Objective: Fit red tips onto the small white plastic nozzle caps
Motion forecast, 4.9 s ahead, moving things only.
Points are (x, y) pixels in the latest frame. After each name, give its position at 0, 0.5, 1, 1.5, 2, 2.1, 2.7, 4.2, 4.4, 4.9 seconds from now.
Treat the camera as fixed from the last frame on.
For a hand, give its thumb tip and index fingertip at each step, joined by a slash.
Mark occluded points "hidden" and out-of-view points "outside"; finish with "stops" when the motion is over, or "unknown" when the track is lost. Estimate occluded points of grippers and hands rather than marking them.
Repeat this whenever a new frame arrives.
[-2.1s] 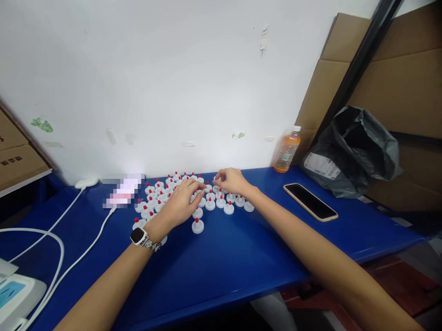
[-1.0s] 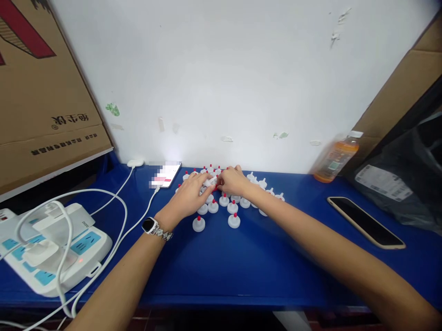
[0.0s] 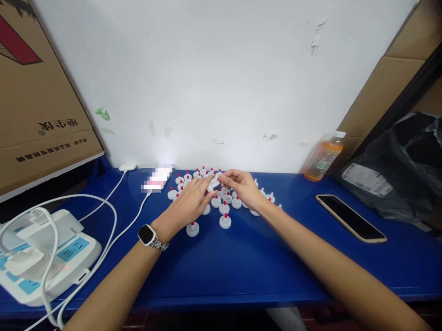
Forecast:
white plastic nozzle cap: hidden hidden hidden hidden (244, 180) (240, 179) (198, 187) (209, 191) (208, 191) (212, 182)
left hand: (216, 193)/(217, 177) (217, 192)/(219, 172) (206, 180)/(204, 169) (212, 183)/(213, 182) (236, 184)/(235, 182) (235, 184)/(233, 179) (200, 192)/(199, 186) (213, 198)/(213, 191) (212, 196)/(212, 191) (211, 194)/(206, 171)
right hand: (219, 177)/(221, 181) (218, 178)/(222, 182) (216, 178)/(216, 182) (228, 171)/(226, 172) (244, 176)/(245, 177) (240, 175)/(241, 177) (209, 184)/(212, 186) (215, 180)/(218, 186) (212, 181)/(217, 188) (214, 175)/(218, 177)

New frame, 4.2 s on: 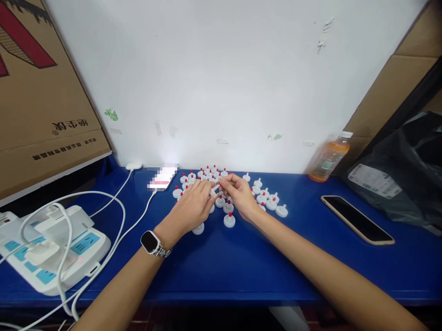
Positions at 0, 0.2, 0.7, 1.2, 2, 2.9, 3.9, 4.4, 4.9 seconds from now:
white plastic nozzle cap: (214, 189) (213, 190) (217, 181) (219, 185) hidden hidden hidden hidden hidden
white plastic nozzle cap: (247, 177) (247, 177) (247, 177) (247, 177) (233, 173) (200, 186) (215, 184) (213, 182) (215, 189)
left hand: (218, 196)/(218, 189) (217, 194)/(216, 189) (216, 193)/(211, 169) (213, 194)/(213, 184) (232, 183)/(231, 172) (206, 190)/(206, 187) (218, 191)/(221, 173) (214, 186)/(214, 166) (205, 180)/(209, 181)
right hand: (219, 178)/(222, 185) (217, 180)/(222, 187) (219, 174)/(222, 176) (220, 180)/(220, 180) (237, 170)/(235, 172) (212, 188)/(213, 190) (219, 179)/(221, 184) (218, 178)/(221, 184) (214, 185)/(216, 186)

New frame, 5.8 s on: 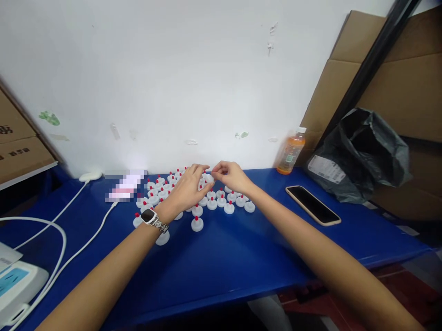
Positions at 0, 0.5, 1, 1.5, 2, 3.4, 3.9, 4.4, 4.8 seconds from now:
white plastic nozzle cap: (208, 177) (163, 190) (167, 190) (172, 198) (178, 200) hidden hidden hidden hidden
white plastic nozzle cap: hidden hidden hidden (221, 190) (221, 190) (230, 188) (177, 185) (154, 195) (148, 194)
left hand: (214, 182)/(213, 172) (168, 193)/(169, 189) (171, 195)/(175, 188) (180, 204)/(185, 191) (164, 189)/(166, 180) (221, 188)/(223, 189) (184, 191)/(185, 188) (165, 195)/(165, 198) (161, 193)/(159, 198)
right hand: (214, 175)/(213, 175) (181, 197)/(182, 197) (174, 186)/(176, 186) (171, 192)/(182, 194) (180, 193)/(181, 197) (231, 184)/(231, 184) (190, 181)/(188, 184) (175, 200)/(178, 197) (174, 199)/(175, 195)

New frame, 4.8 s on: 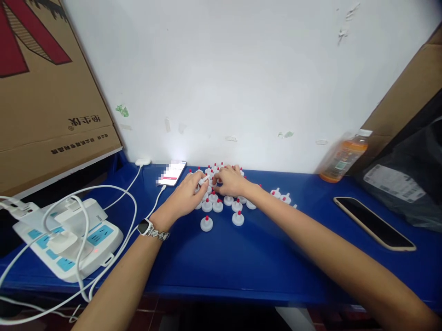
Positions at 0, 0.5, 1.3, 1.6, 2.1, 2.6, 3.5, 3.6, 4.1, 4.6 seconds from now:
white plastic nozzle cap: (203, 181) (206, 183) (222, 185) (216, 178) (219, 186) hidden hidden hidden hidden hidden
white plastic nozzle cap: hidden hidden hidden hidden hidden hidden (290, 194) (291, 194) (230, 182) (201, 187)
left hand: (209, 183)/(206, 187) (211, 185)/(208, 190) (225, 193)/(228, 174) (218, 184)/(213, 161) (218, 194)/(218, 193) (249, 197)/(248, 198) (288, 193)/(284, 194) (288, 192)/(284, 190) (239, 187)/(237, 184) (206, 190)/(202, 192)
right hand: (214, 190)/(214, 187) (215, 181)/(216, 183) (223, 180)/(232, 185) (219, 171)/(226, 175) (218, 181)/(219, 182) (275, 186)/(270, 190) (290, 192)/(288, 194) (291, 189)/(289, 192) (250, 180)/(247, 182) (213, 195)/(213, 191)

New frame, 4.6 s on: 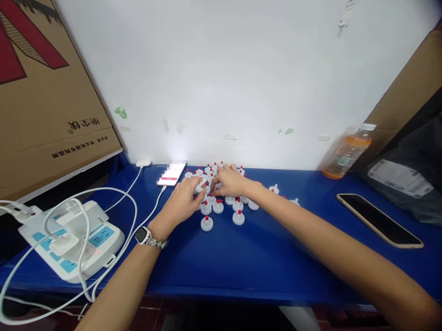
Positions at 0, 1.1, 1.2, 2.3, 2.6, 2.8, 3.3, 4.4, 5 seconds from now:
white plastic nozzle cap: (201, 187) (220, 194) (221, 194) (230, 185) hidden hidden hidden hidden hidden
white plastic nozzle cap: (294, 205) (294, 205) (294, 205) (294, 205) (294, 205) (298, 202) (259, 188) (212, 203) (227, 192)
left hand: (205, 190)/(202, 191) (226, 200)/(225, 191) (227, 201)/(226, 190) (219, 189)/(221, 183) (258, 191)/(257, 191) (287, 196)/(285, 195) (264, 196)/(264, 186) (217, 208)/(218, 197) (232, 198)/(233, 182)
right hand: (213, 194)/(213, 191) (225, 186)/(225, 189) (225, 186)/(226, 189) (233, 174)/(233, 180) (294, 178)/(288, 187) (297, 196)/(295, 195) (272, 182)/(268, 183) (227, 190)/(226, 193) (229, 188)/(232, 194)

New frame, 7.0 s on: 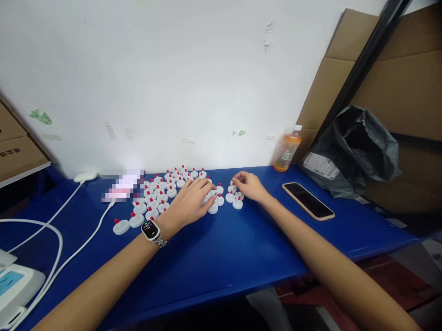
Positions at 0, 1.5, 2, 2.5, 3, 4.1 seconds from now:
white plastic nozzle cap: (234, 183) (180, 205) (185, 208) (187, 208) (184, 211) hidden
left hand: (215, 196)/(215, 192) (188, 208)/(189, 201) (195, 212)/(196, 205) (199, 215)/(198, 187) (196, 220)/(195, 193) (167, 201)/(159, 185)
right hand: (234, 180)/(234, 181) (194, 202)/(196, 203) (192, 198)/(198, 202) (193, 195)/(205, 203) (191, 203)/(201, 207) (165, 205)/(158, 188)

